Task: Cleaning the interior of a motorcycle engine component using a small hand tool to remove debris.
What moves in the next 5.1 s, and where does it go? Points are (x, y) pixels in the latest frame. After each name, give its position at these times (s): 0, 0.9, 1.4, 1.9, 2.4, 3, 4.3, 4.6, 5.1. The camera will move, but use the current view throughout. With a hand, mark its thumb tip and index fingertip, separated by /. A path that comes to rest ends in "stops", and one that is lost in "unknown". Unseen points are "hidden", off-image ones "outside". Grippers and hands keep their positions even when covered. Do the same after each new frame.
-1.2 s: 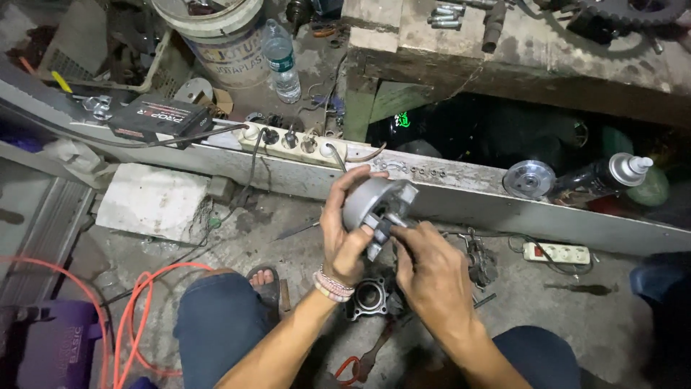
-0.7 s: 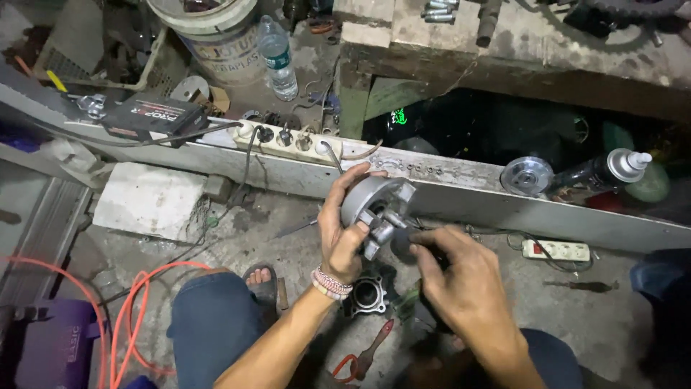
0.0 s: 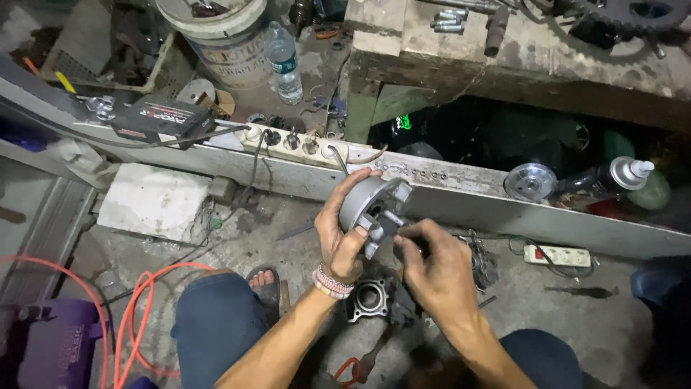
round gray metal engine component: (374, 210) (375, 211) (374, 201) (371, 206) (371, 208) (370, 201) (385, 220) (381, 214) (386, 221)
small dark cleaning tool: (403, 244) (386, 245) (391, 230) (379, 246) (376, 246) (368, 228) (397, 233) (396, 225) (406, 217)
left hand: (364, 230)/(369, 174) (366, 226)/(369, 173) (355, 209)/(351, 154) (359, 221)/(366, 168) (360, 222)/(368, 174) (354, 217)/(363, 165) (383, 209)/(389, 175) (372, 200)/(387, 172) (383, 195)/(389, 182)
right hand: (401, 239)/(401, 239) (392, 244)/(383, 238) (402, 247)/(397, 231) (393, 245)/(385, 235) (391, 254)/(382, 244) (383, 250)/(375, 235) (412, 236)/(402, 228) (410, 230)/(403, 222) (421, 223)/(412, 214)

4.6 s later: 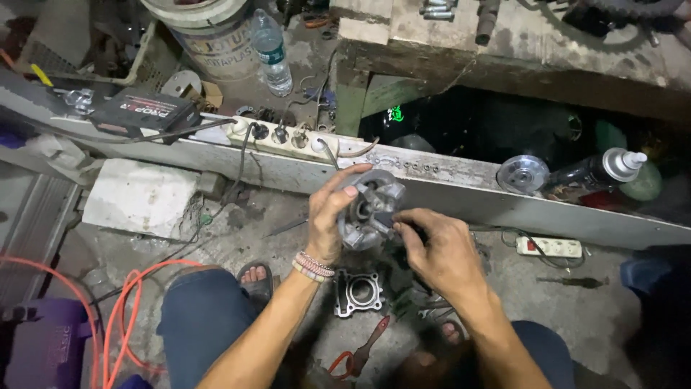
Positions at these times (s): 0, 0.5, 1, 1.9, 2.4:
left hand: (360, 196)/(376, 166) (371, 190)/(378, 176) (372, 187)/(376, 179) stops

